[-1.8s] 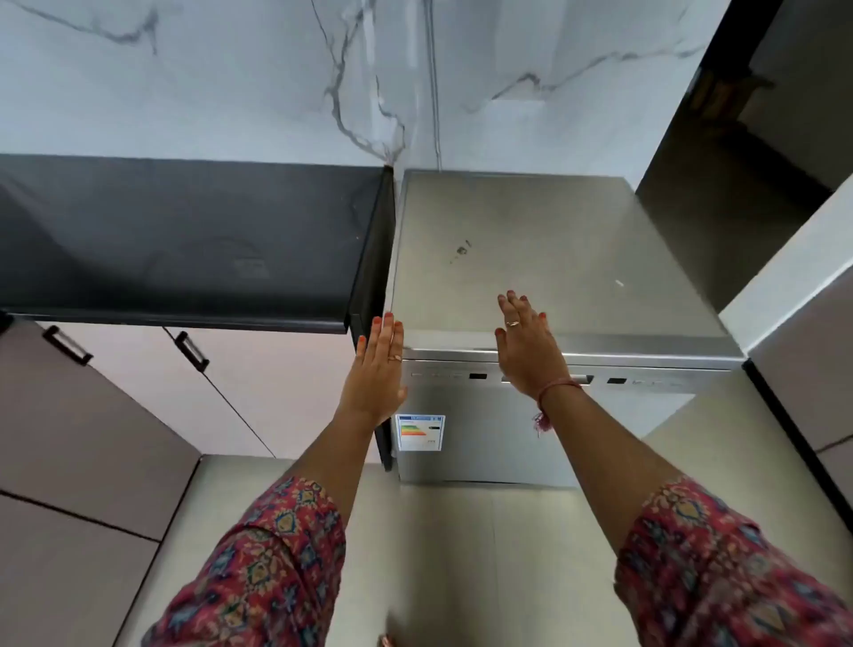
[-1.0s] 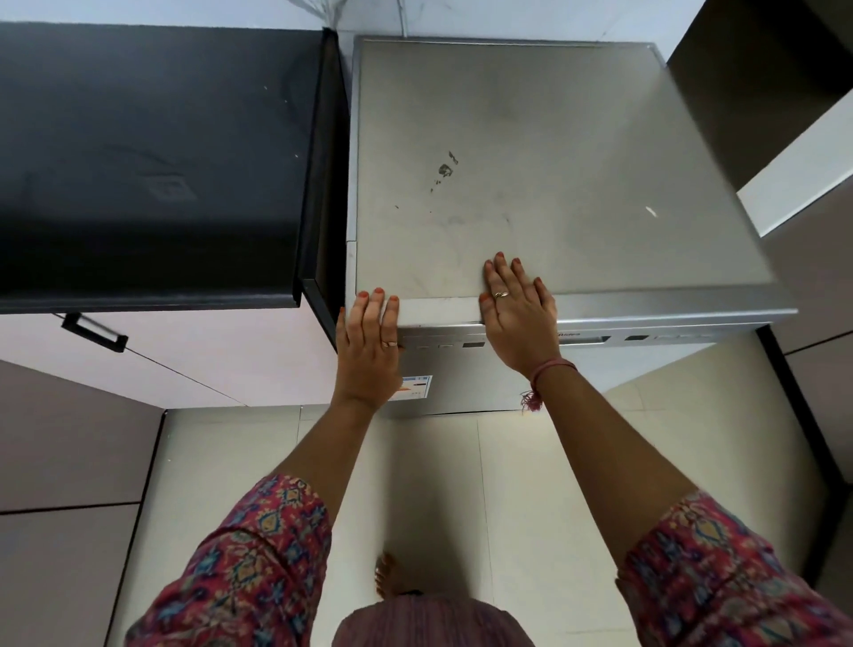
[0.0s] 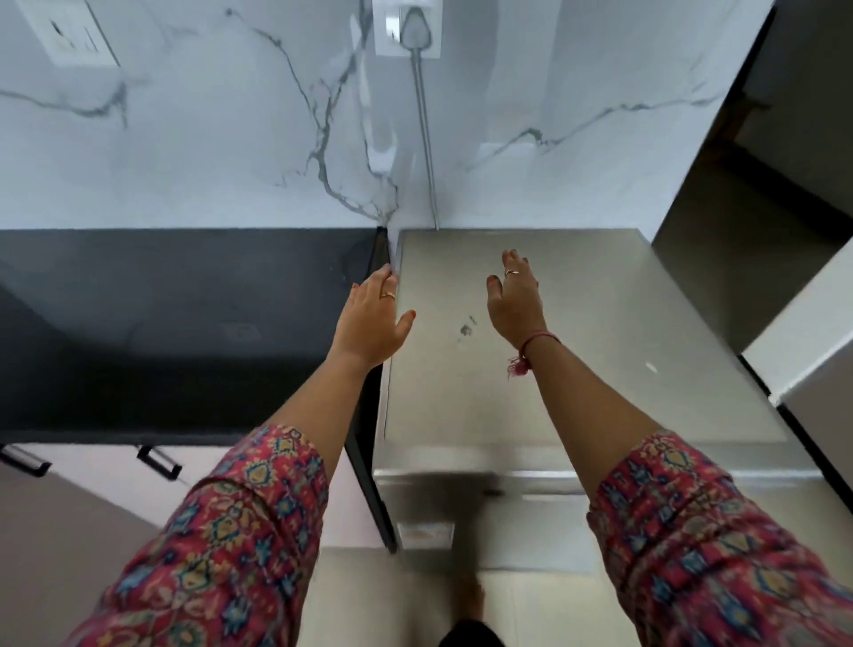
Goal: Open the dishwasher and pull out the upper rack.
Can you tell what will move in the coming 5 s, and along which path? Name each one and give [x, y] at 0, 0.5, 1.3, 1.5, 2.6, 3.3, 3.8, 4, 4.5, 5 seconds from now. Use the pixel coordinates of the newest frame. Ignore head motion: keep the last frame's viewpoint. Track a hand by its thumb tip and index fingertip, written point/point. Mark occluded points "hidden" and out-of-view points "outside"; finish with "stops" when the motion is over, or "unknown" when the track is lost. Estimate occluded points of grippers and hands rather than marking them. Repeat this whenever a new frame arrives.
left hand: [412, 309]/[391, 269] [436, 106]/[410, 57] [430, 53]/[402, 10] [437, 48]/[405, 7] [495, 210]/[459, 169] [540, 457]/[532, 450] [555, 458]/[575, 471] [549, 453]/[572, 460] [549, 456]/[560, 463] [559, 498]/[573, 501]
right hand: [495, 277]/[508, 253] [483, 104]/[496, 79] [458, 79]/[471, 51] [458, 79]/[471, 51] [537, 195]/[541, 177] [644, 468]/[626, 472] [626, 466]/[593, 471] [623, 463]/[586, 466] [610, 464]/[586, 469] [614, 498]/[596, 506]

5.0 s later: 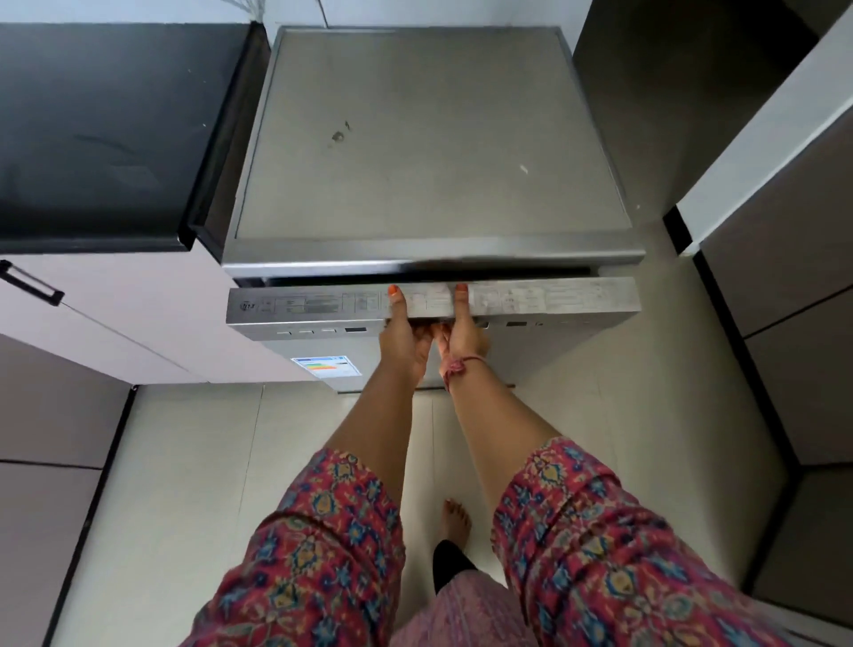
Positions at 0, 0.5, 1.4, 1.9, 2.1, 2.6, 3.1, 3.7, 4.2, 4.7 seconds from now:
stainless steel dishwasher door: [431, 339] [429, 447] [431, 493] [426, 476] [427, 477] [430, 486] stops
left hand: [400, 287]/[424, 297] [386, 505]/[380, 510] [360, 613]/[351, 604] [382, 638]/[376, 618] [384, 632]/[378, 614] [376, 626]/[369, 612] [367, 538]/[353, 506] [405, 365]/[384, 336] [404, 315]/[390, 299] [396, 392]/[391, 383]
right hand: [453, 287]/[448, 303] [460, 488]/[525, 515] [478, 626]/[462, 600] outside/[451, 613] outside/[451, 609] [459, 632]/[451, 597] [465, 538]/[454, 490] [453, 340]/[456, 310] [452, 314]/[453, 297] [469, 384]/[459, 376]

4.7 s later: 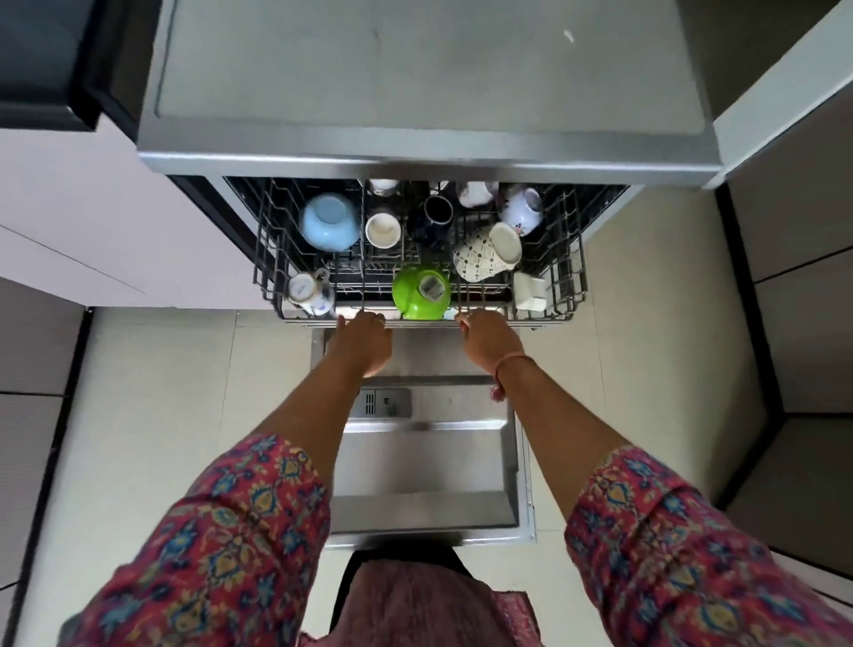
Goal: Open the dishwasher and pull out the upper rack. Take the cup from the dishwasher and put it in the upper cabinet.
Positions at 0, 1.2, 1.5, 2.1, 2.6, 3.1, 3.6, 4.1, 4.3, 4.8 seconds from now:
grey wire upper dishwasher rack: [420, 220] [422, 345] [423, 360] [423, 358] [426, 355] stops
small white cup with blue flowers: [311, 292] [311, 292] [311, 292] [311, 292] [311, 292] [311, 292] [281, 481] [282, 478] [281, 481] [264, 476]
small white cup with blue flowers: [382, 229] [382, 229] [382, 229] [382, 229] [382, 229] [382, 229] [363, 401] [357, 398] stops
left hand: [383, 331]/[378, 320] [374, 515]/[374, 511] [366, 534]/[366, 537] [373, 544]/[374, 546] [377, 544]/[377, 542] [319, 474]/[305, 499] [311, 448]/[303, 482] [306, 451]/[288, 492] [312, 453]/[285, 486] [306, 454]/[269, 462]
right hand: [469, 325]/[457, 315] [481, 508]/[466, 494] [479, 527]/[464, 514] [482, 526]/[466, 518] [475, 515]/[472, 511] [380, 433]/[390, 433] [358, 363]/[383, 357] [359, 392]/[376, 387] [364, 403]/[374, 389] [352, 389]/[381, 364]

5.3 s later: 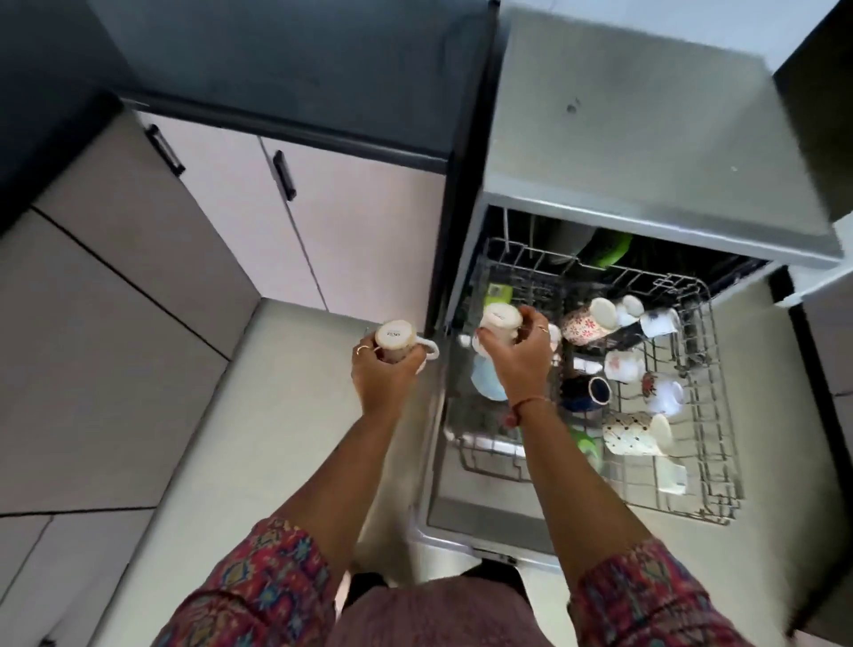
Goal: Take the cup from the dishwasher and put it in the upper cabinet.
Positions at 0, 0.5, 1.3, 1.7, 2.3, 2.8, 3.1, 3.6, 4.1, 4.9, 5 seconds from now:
small white cup with blue flowers: [397, 341] [178, 243] [160, 46] [197, 36] [190, 13] stops
small white cup with blue flowers: [500, 326] [297, 228] [214, 11] outside outside stops
left hand: [421, 347]/[391, 333] [215, 251]/[184, 234] [189, 58]/[159, 47] [226, 48]/[198, 38] [211, 19]/[198, 8] outside outside outside outside unknown
right hand: [481, 330]/[514, 310] [297, 238]/[346, 205] [234, 51]/[269, 22] [251, 51]/[280, 26] [252, 41]/[285, 16] outside outside outside outside unknown

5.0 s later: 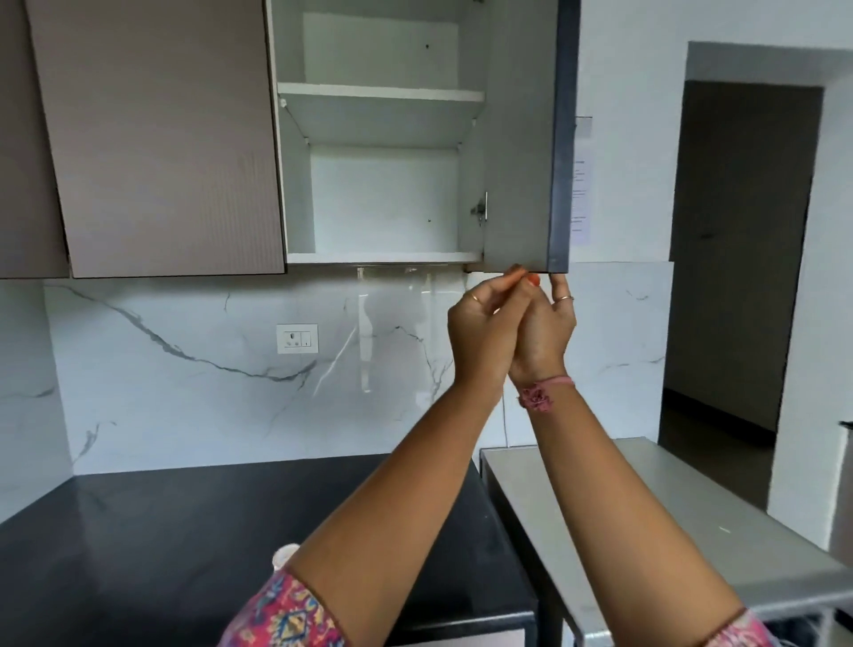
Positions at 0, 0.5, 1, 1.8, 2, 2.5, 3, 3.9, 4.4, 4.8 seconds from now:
small white cup with blue flowers: [283, 554] [283, 554] [283, 554] [283, 554] [286, 563] [296, 494] [296, 283] [326, 239] stops
small white cup with blue flowers: [287, 558] [287, 558] [287, 558] [287, 558] [319, 538] [321, 487] [344, 282] [362, 239] stops
ribbed cabinet door with paper drawing: [526, 133] [590, 148] [593, 174] stops
left hand: [528, 284]/[527, 274] [432, 355]/[431, 351] [370, 388]/[368, 384] [291, 558]/[274, 533] [296, 581]/[277, 546] [308, 510]/[296, 484] [310, 290]/[299, 275] [334, 238]/[317, 233] [329, 240]/[300, 221] [341, 299]/[326, 281]
right hand: [520, 280]/[542, 264] [579, 278]/[625, 266] [520, 317]/[556, 295] [324, 546]/[351, 517] [316, 571]/[355, 529] [321, 520]/[345, 492] [352, 292]/[362, 275] [353, 239]/[372, 226] [355, 247]/[380, 221] [378, 302]/[401, 280]

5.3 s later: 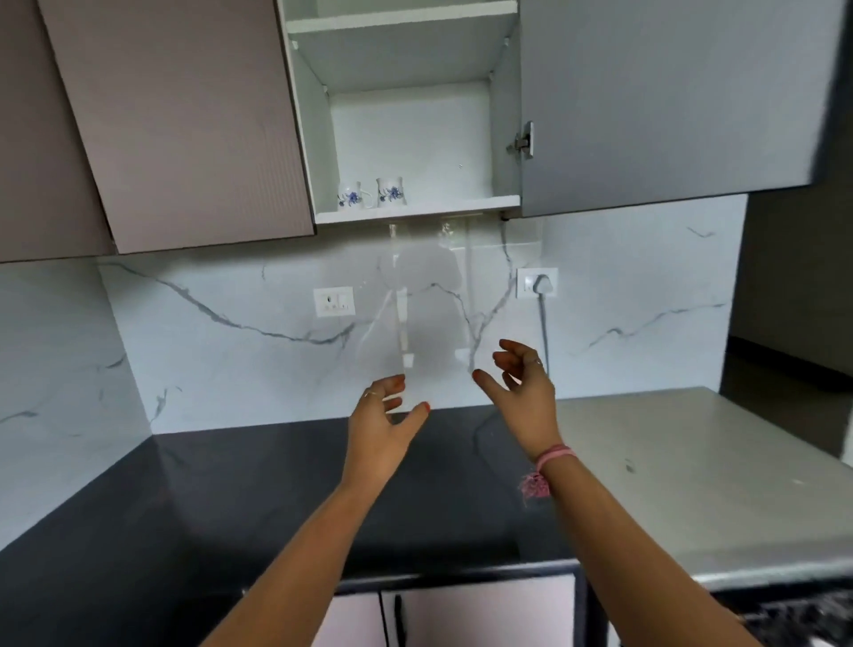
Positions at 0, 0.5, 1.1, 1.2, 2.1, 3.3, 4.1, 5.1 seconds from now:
white cup with brown patterned rim: hidden outside outside outside outside outside outside [597, 569]
white cup with pink flowers: hidden hidden hidden outside outside outside outside [713, 540]
left hand: [426, 402]/[404, 374] [697, 630]/[646, 583] outside outside outside outside outside [638, 544]/[557, 512]
right hand: [476, 374]/[497, 343] [770, 613]/[777, 556] outside outside outside outside outside [697, 573]/[676, 504]

